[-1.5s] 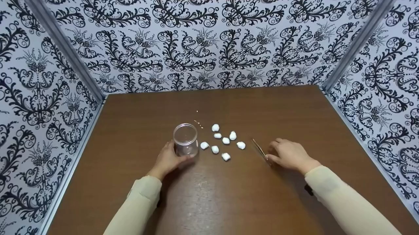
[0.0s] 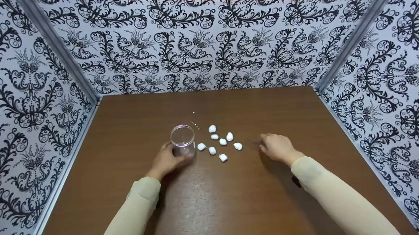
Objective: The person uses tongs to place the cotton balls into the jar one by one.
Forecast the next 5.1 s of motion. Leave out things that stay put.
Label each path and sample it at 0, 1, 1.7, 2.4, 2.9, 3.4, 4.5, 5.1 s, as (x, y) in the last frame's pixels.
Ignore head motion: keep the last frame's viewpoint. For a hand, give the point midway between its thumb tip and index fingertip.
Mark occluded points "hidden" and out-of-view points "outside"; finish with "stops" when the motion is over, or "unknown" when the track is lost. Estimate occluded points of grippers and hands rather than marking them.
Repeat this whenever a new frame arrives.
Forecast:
metal tongs: (259, 142) (249, 146) (247, 145) (248, 141) (225, 128) (197, 128) (238, 141) (240, 153)
white cotton ball: (238, 146) (238, 146) (238, 146) (238, 143) (216, 131) (188, 132) (188, 148) (188, 148)
right hand: (261, 145) (256, 149) (253, 148) (256, 144) (232, 130) (205, 130) (241, 143) (245, 155)

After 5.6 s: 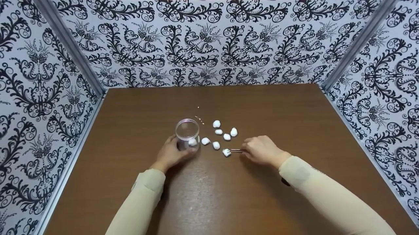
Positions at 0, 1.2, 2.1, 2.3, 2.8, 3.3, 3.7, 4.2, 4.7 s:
metal tongs: (238, 151) (237, 150) (243, 147) (244, 145) (241, 138) (217, 117) (202, 123) (204, 126) (238, 126)
white cotton ball: (227, 152) (227, 152) (232, 149) (233, 147) (231, 140) (206, 119) (192, 126) (195, 143) (195, 143)
right hand: (246, 154) (245, 154) (249, 150) (250, 148) (247, 141) (224, 120) (209, 126) (214, 128) (243, 129)

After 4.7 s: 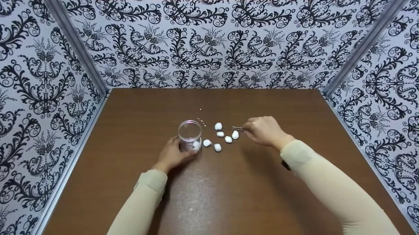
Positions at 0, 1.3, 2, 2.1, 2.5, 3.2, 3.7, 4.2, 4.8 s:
metal tongs: (240, 129) (250, 135) (247, 134) (246, 134) (246, 134) (245, 135) (244, 135) (246, 134) (242, 128)
right hand: (245, 132) (257, 138) (255, 137) (254, 137) (255, 138) (251, 138) (251, 139) (253, 137) (247, 131)

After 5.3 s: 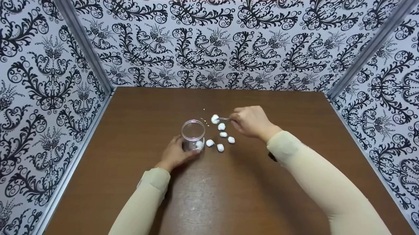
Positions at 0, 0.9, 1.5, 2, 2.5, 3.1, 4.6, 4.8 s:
metal tongs: (226, 119) (209, 128) (234, 126) (247, 135) (247, 137) (245, 137) (242, 139) (241, 139)
white cotton ball: (215, 119) (198, 135) (187, 145) stops
right hand: (233, 122) (216, 131) (242, 129) (253, 138) (253, 140) (253, 141) (249, 142) (250, 143)

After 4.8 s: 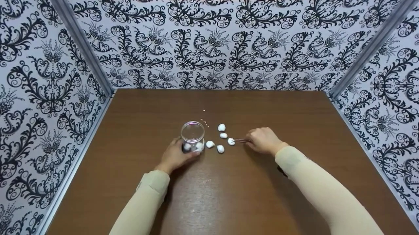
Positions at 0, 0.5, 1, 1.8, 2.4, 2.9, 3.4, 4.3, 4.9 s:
metal tongs: (242, 140) (241, 140) (244, 136) (219, 122) (210, 127) (221, 125) (238, 128) (233, 134) (233, 134)
white cotton ball: (231, 141) (231, 141) (233, 137) (208, 123) (188, 139) stops
right hand: (250, 144) (249, 144) (251, 140) (226, 125) (217, 130) (227, 128) (244, 131) (240, 137) (240, 137)

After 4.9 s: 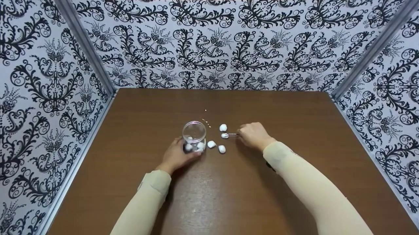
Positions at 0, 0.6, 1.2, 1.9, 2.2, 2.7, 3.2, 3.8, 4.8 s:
metal tongs: (234, 134) (236, 134) (239, 134) (232, 129) (223, 125) (209, 128) (209, 131) (230, 132) (235, 146)
white cotton ball: (225, 136) (226, 134) (228, 134) (221, 129) (211, 126) (197, 129) (193, 149) stops
right hand: (241, 138) (245, 136) (246, 137) (240, 132) (231, 128) (216, 131) (217, 133) (237, 135) (243, 149)

